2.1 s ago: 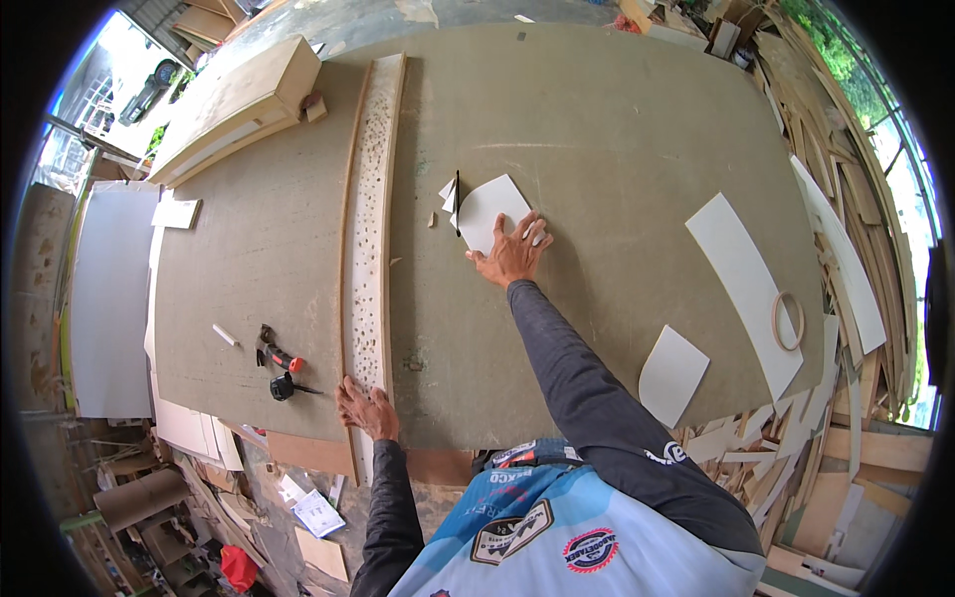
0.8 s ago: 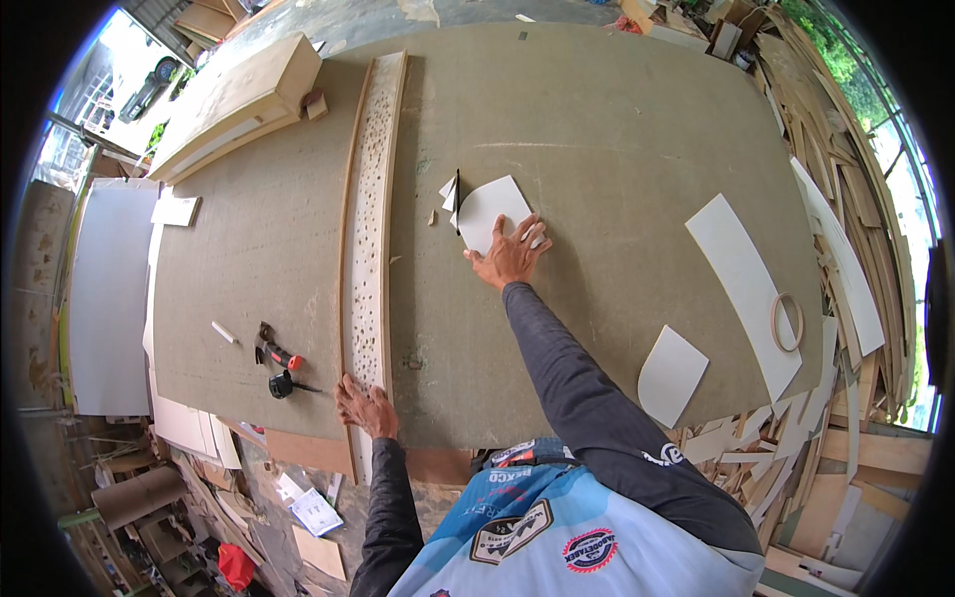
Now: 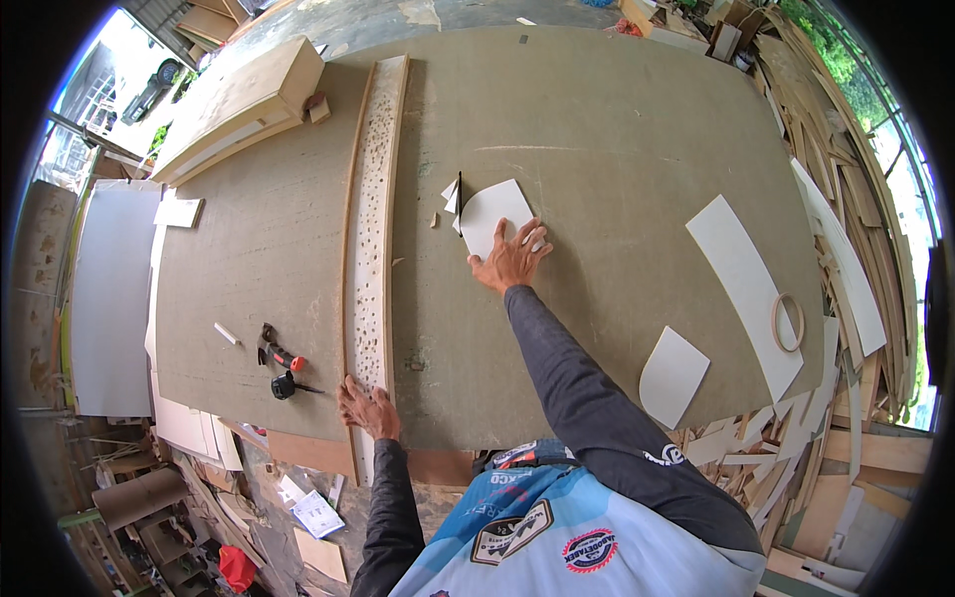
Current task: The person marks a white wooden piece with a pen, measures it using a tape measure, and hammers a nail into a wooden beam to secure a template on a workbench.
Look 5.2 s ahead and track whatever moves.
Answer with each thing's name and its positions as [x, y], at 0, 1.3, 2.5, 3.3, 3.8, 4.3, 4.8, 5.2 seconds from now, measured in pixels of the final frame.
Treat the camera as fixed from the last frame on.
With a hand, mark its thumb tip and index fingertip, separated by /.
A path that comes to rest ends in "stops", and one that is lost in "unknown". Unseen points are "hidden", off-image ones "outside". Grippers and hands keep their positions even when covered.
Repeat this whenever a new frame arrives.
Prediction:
white panel with rounded corner: [498, 221] [498, 223] [510, 304] [522, 352] [539, 375] [532, 299] [507, 229] [498, 223]
left hand: [377, 392]/[347, 378] [377, 389]/[348, 376] [377, 386]/[347, 373] [455, 381]/[439, 344] [504, 421]/[474, 359] [489, 378]/[479, 355] [380, 383]/[350, 373] [383, 382]/[351, 371]
right hand: [478, 260]/[508, 219] [468, 254]/[511, 222] [522, 357]/[528, 293] [530, 415]/[553, 347] [550, 440]/[572, 376] [540, 345]/[550, 292] [515, 271]/[517, 215] [515, 261]/[507, 207]

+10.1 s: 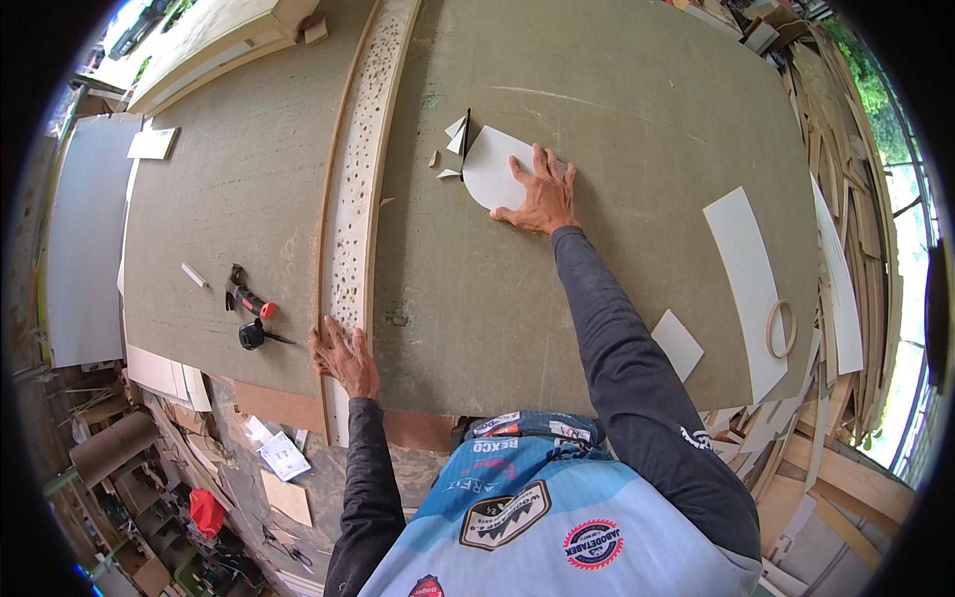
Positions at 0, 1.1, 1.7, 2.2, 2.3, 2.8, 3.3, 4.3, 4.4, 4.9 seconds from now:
right hand: [500, 213]/[515, 160] [495, 212]/[516, 160] [493, 210]/[516, 159] [491, 210]/[517, 160] [490, 210]/[517, 160] [488, 208]/[518, 160] [484, 208]/[519, 161] [479, 205]/[521, 162] stops

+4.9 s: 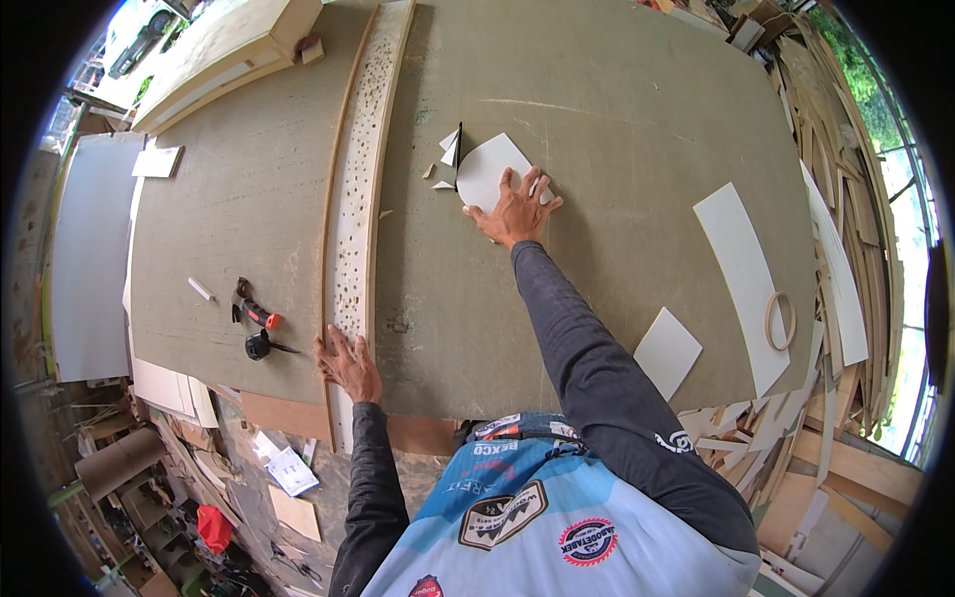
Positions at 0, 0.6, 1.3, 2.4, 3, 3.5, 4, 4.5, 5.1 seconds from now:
white panel with rounded corner: [497, 176] [500, 176] [507, 189] [624, 375] [702, 327] [670, 329] [679, 334] [678, 331] [672, 349]
white panel with rounded corner: [667, 352] [667, 352] [667, 352] [667, 352] [658, 349] [616, 354] [607, 357] stops
left hand: [360, 338]/[329, 327] [359, 338]/[328, 326] [358, 335]/[327, 324] [600, 347]/[598, 325] [649, 391]/[637, 335] [589, 398]/[594, 333] [630, 379]/[630, 311] [630, 379]/[632, 310] [613, 383]/[630, 313]
right hand: [473, 212]/[513, 169] [468, 208]/[515, 171] [476, 209]/[536, 189] [638, 388]/[640, 378] [698, 348]/[696, 351] [668, 350]/[667, 359] [681, 356]/[696, 329] [675, 358]/[690, 322] [725, 352]/[735, 342]

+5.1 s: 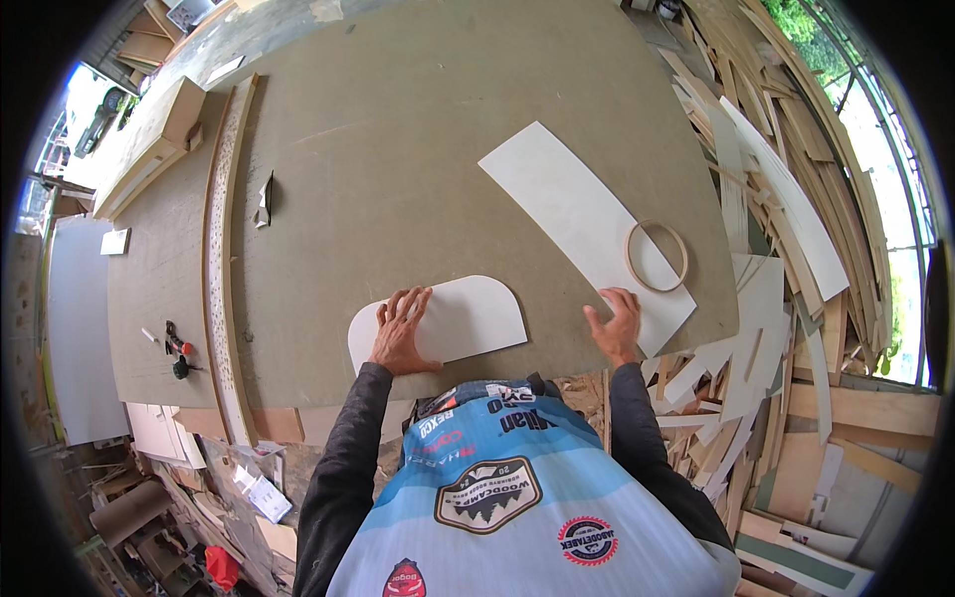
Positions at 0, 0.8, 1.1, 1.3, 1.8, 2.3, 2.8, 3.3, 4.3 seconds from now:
white panel with rounded corner: [479, 315] [479, 315] [479, 315] [479, 315] [479, 315] [490, 310] [484, 292] [482, 287] [476, 287]
white panel with rounded corner: [392, 331] [393, 332] [394, 332] [395, 328] [391, 321] [404, 335] [427, 358] [435, 360] [441, 356]
long white board: [588, 227] [588, 227] [588, 227] [588, 227] [592, 224] [586, 225] [582, 224] [570, 224] [580, 258]
roll of masking tape: [657, 257] [657, 257] [657, 257] [657, 257] [663, 233] [677, 226] stops
left hand: [436, 364]/[429, 289] [428, 361]/[417, 286] [430, 361]/[419, 284] [429, 362]/[419, 284] [427, 360]/[429, 281] [454, 360]/[437, 281] [483, 354]/[421, 300] [489, 345]/[420, 301] [480, 382]/[411, 354]
right hand: [587, 310]/[601, 295] [690, 323]/[683, 339] [691, 334]/[694, 346] [649, 310]/[670, 303] [603, 302]/[636, 264] [589, 281]/[617, 234] [578, 274]/[610, 205] [586, 285]/[598, 205] [605, 331]/[618, 243]

